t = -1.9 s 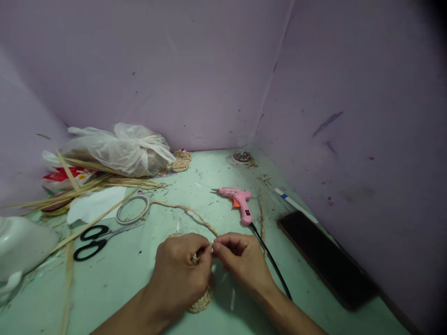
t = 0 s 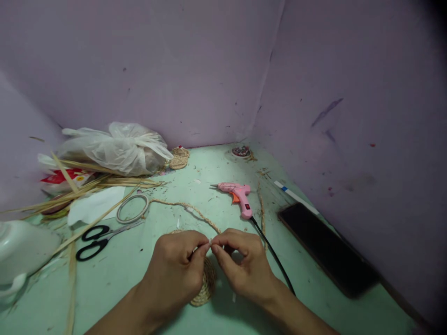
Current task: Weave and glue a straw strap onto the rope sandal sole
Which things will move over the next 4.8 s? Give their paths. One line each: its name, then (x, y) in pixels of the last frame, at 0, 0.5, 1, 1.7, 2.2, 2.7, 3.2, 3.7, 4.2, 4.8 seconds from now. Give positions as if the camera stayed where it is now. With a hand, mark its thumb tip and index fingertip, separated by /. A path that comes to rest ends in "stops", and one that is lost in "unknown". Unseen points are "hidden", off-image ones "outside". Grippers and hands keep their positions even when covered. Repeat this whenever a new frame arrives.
right hand: (215, 246)/(206, 250) (215, 243)/(208, 248) (216, 245)/(213, 251) (215, 244)/(211, 247) (216, 244)/(216, 248) (215, 244)/(213, 248) (218, 243)/(216, 246) (221, 240)/(219, 246) stops

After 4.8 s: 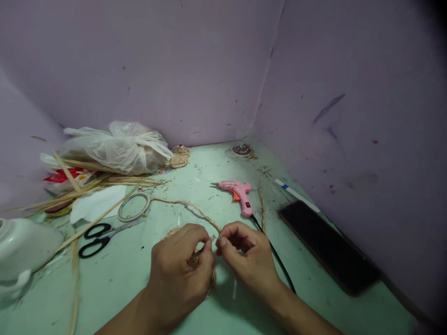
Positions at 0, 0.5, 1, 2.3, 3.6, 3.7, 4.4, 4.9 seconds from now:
small straw piece: (214, 239) hidden hidden (196, 237) (165, 220) (168, 217) (169, 222) (172, 222)
left hand: (206, 244)/(210, 252) (211, 249)/(211, 258) (210, 253)/(213, 262) (195, 230)/(191, 232) (166, 226)/(166, 224) (163, 224)/(162, 220) (165, 225)/(165, 227) (162, 232)/(170, 230)
right hand: (221, 240)/(220, 245) (224, 236)/(226, 239) (217, 235)/(223, 247) (209, 238)/(207, 226) (157, 225)/(163, 220) (165, 220)/(171, 221) (171, 222)/(175, 219) (173, 228)/(175, 225)

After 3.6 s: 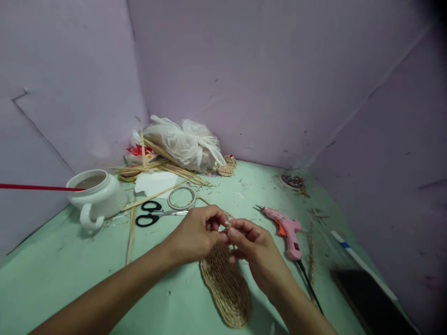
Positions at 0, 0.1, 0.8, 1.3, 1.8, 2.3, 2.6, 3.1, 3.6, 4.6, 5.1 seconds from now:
small straw piece: (228, 227) (231, 226) (232, 231) (234, 232) (236, 230) (236, 230) (235, 238) (232, 238) (229, 241) (237, 230) (239, 231)
left hand: (227, 233)/(225, 230) (223, 229)/(222, 225) (234, 234)/(230, 235) (227, 238)/(233, 239) (223, 224)/(227, 221) (230, 226)/(229, 209) (234, 240)/(240, 205) (233, 231)/(231, 213) (235, 238)/(228, 215) (231, 234)/(245, 229) (232, 235)/(243, 235)
right hand: (227, 231)/(225, 226) (231, 228)/(231, 230) (233, 231)/(232, 229) (234, 238)/(233, 235) (237, 234)/(234, 237) (236, 233)/(235, 235) (234, 240)/(234, 246) (234, 238)/(230, 240) (235, 244)/(229, 248) (239, 230)/(237, 237) (240, 229)/(236, 234)

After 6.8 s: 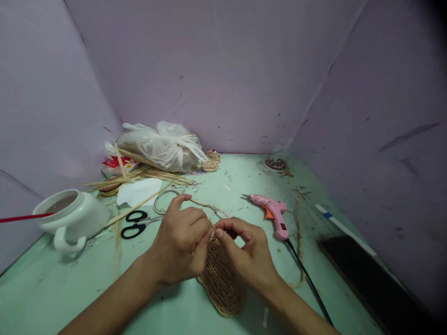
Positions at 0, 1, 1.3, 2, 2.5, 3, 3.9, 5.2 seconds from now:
small straw piece: (213, 232) (218, 225) (216, 224) (218, 220) (216, 223) (214, 229) (221, 221) (216, 227)
left hand: (207, 230)/(211, 239) (214, 230)/(217, 238) (216, 231)/(212, 243) (207, 216)/(206, 219) (218, 224)/(213, 229) (220, 223)/(211, 231) (220, 224)/(215, 230) (206, 225)/(210, 233)
right hand: (219, 230)/(212, 234) (221, 222)/(219, 230) (220, 223)/(218, 230) (221, 222)/(219, 227) (219, 224)/(215, 227) (219, 225)/(216, 227) (221, 220)/(221, 224) (224, 221)/(219, 226)

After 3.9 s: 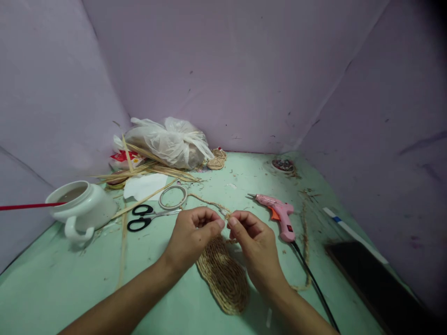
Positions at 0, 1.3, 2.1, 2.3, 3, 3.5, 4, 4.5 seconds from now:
small straw piece: (228, 219) (223, 225) (220, 229) (219, 232) (218, 231) (217, 231) (214, 228) (217, 221)
left hand: (228, 222)/(222, 228) (213, 222)/(217, 230) (215, 225)/(218, 235) (217, 228)/(221, 239) (224, 233)/(205, 247) (215, 223)/(210, 238) (212, 209)/(203, 241) (195, 197)/(186, 214)
right hand: (228, 218)/(227, 222) (231, 219)/(226, 223) (224, 230)/(220, 231) (222, 233)/(217, 238) (223, 240)/(222, 244) (223, 233)/(221, 238) (221, 230)/(219, 237) (224, 224)/(220, 229)

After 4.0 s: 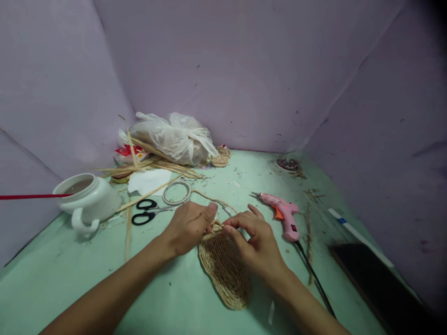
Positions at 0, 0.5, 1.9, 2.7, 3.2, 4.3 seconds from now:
small straw piece: (219, 224) (222, 217) (223, 221) (226, 215) (225, 216) (227, 219)
left hand: (217, 205)/(207, 236) (200, 193)/(190, 209) (224, 221)/(227, 211) (222, 217)/(227, 213) (205, 193)/(204, 201) (227, 207)/(209, 238)
right hand: (225, 227)/(223, 233) (228, 220)/(225, 225) (228, 221)/(224, 225) (227, 217)/(226, 211) (226, 216)/(229, 219) (229, 222)/(226, 228)

